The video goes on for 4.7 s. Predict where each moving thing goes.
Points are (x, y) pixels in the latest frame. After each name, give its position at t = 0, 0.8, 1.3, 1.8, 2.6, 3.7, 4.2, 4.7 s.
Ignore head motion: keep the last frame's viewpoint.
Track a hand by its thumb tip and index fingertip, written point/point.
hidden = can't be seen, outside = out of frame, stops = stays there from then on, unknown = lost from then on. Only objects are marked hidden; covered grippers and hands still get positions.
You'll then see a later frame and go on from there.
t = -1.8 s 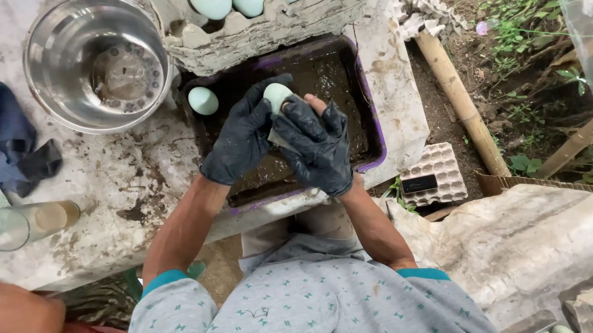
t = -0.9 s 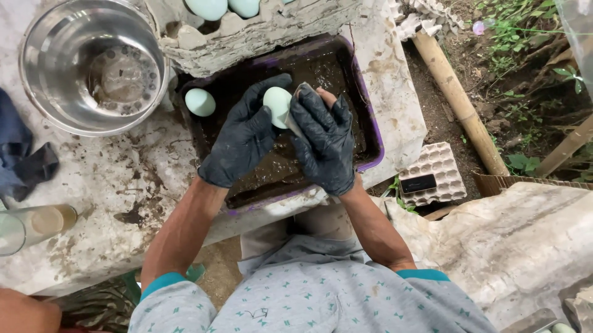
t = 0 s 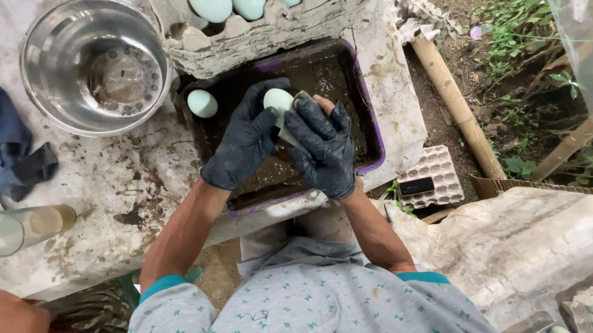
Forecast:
gray piece of sandpaper: (290, 132) (285, 139) (297, 124) (290, 132) (291, 130) (287, 138) (288, 140) (285, 144)
left hand: (278, 108)/(281, 82) (276, 107)/(276, 79) (276, 106)/(278, 77) (284, 112)/(283, 80) (282, 109)/(284, 81) (266, 98)/(284, 85) (268, 103)/(280, 78) (278, 109)/(284, 82)
right hand: (289, 148)/(284, 118) (283, 147)/(280, 124) (297, 139)/(296, 110) (289, 147)/(282, 118) (289, 144)/(286, 114) (284, 147)/(280, 129) (285, 146)/(280, 130) (288, 154)/(280, 132)

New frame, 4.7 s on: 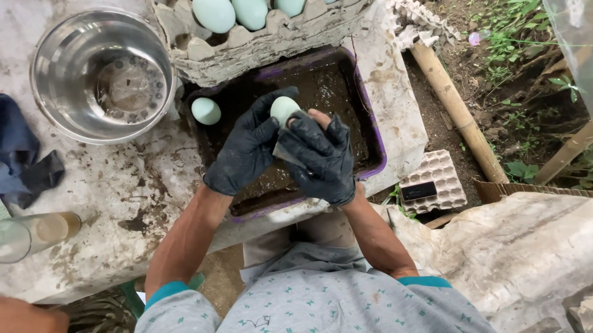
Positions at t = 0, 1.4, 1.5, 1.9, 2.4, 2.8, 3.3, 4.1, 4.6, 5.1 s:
pale blue-green egg: (284, 113) (280, 115) (280, 114) (280, 116) (284, 117) (287, 119) (288, 117) (287, 118) (282, 117) (270, 108)
gray piece of sandpaper: (286, 150) (294, 142) (297, 139) (288, 150) (297, 145) (304, 136) (285, 153) (291, 151) (304, 131) (276, 264)
left hand: (278, 116)/(284, 90) (267, 111)/(283, 92) (264, 109)/(281, 90) (264, 109)/(284, 87) (275, 116)/(286, 90) (279, 120)/(289, 95) (281, 120)/(288, 90) (280, 117)/(289, 90) (274, 111)/(286, 85) (259, 108)/(272, 83)
right hand: (289, 160)/(281, 139) (293, 143)/(288, 130) (293, 145)/(294, 123) (288, 153)/(285, 136) (295, 152)/(294, 129) (299, 145)/(303, 115) (287, 155)/(285, 134) (293, 158)/(287, 139) (297, 141)/(303, 116) (325, 150)/(342, 122)

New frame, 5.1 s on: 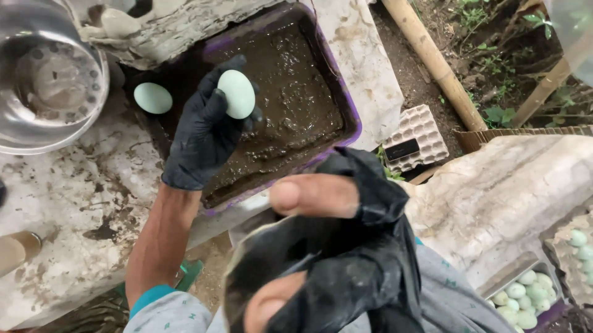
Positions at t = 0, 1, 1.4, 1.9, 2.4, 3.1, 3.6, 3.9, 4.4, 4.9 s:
pale blue-green egg: (235, 93) (247, 96) (240, 92) (251, 96) stops
gray piece of sandpaper: (264, 259) (244, 297) (214, 185) (282, 102) (259, 137) (260, 142) (273, 122) (271, 123) (259, 138) (264, 132)
left hand: (222, 96)/(234, 65) (233, 95)/(249, 66) (226, 94)/(238, 66) (236, 92)/(250, 66) (229, 92)/(248, 66) (240, 101)/(246, 76) (244, 102)/(246, 67) (247, 101)/(247, 66) (245, 103)/(246, 72) (246, 99)/(248, 66)
right hand: (302, 133)/(317, 101) (311, 126)/(327, 88) (305, 124)/(322, 79) (275, 123)/(278, 88) (260, 148)/(252, 130) (262, 151)/(251, 129) (269, 129)/(266, 103) (270, 135)/(265, 106) (260, 147)/(251, 126) (265, 139)/(257, 114)

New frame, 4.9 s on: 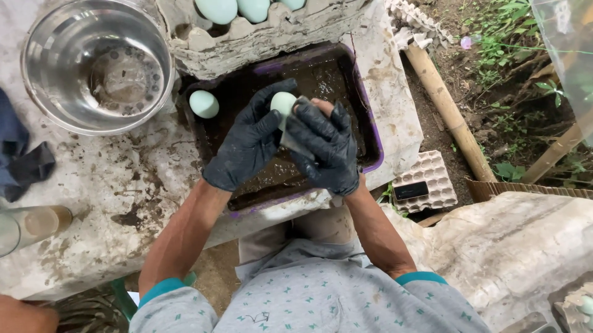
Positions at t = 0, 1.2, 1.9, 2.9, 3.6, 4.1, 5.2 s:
gray piece of sandpaper: (293, 140) (300, 129) (308, 121) (279, 150) (284, 150) (300, 132) (296, 134)
left hand: (281, 108)/(286, 81) (273, 103)/(281, 81) (267, 103)/(283, 82) (268, 106)/(282, 91) (277, 112)/(283, 90) (281, 111)/(284, 81) (286, 111)/(289, 83)
right hand: (292, 147)/(289, 123) (294, 142)/(297, 110) (299, 130)/(309, 101) (288, 155)/(275, 139) (286, 159)/(280, 140) (299, 142)/(298, 117) (294, 143)/(295, 115)

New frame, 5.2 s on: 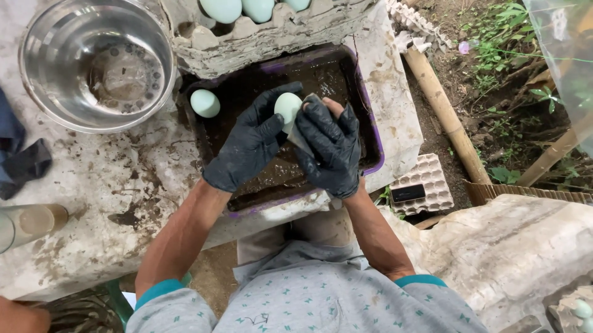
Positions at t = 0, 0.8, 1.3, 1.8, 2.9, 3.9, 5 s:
gray piece of sandpaper: (298, 136) (286, 149) (304, 133) (294, 146) (301, 137) (292, 149) (290, 151)
left hand: (288, 112)/(292, 84) (273, 105)/(283, 83) (279, 107)/(288, 85) (281, 114)/(287, 89) (273, 107)/(286, 89) (278, 113)/(286, 86) (284, 115)/(290, 88)
right hand: (296, 144)/(298, 117) (289, 155)/(284, 135) (300, 142)/(304, 116) (293, 153)/(291, 130) (295, 142)/(299, 120) (290, 155)/(287, 134) (295, 156)/(288, 135)

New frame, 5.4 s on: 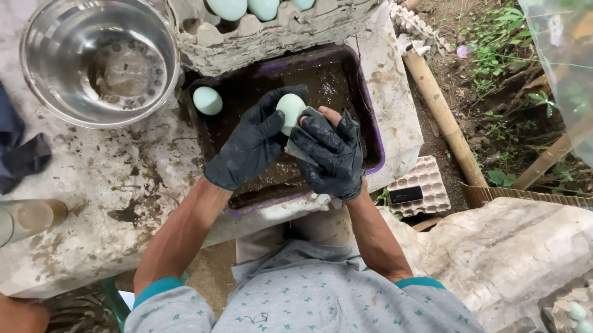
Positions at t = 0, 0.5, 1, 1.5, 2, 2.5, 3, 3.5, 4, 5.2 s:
gray piece of sandpaper: (296, 148) (307, 137) (296, 144) (304, 138) (295, 148) (305, 136) (298, 148) (308, 133) (295, 147) (304, 136)
left hand: (286, 109)/(296, 86) (285, 108)/(294, 84) (279, 106)/(289, 83) (277, 107)/(290, 83) (277, 106)/(291, 81) (293, 115)/(298, 84) (291, 117)/(298, 92) (291, 111)/(297, 85) (276, 102)/(291, 81) (292, 114)/(298, 86)
right hand: (297, 151)/(294, 132) (305, 145)/(304, 123) (297, 149)/(292, 132) (306, 144)/(303, 126) (295, 152)/(292, 136) (303, 144)/(302, 122) (299, 152)/(294, 134) (307, 140)/(307, 120) (297, 149)/(291, 135) (304, 148)/(303, 123)

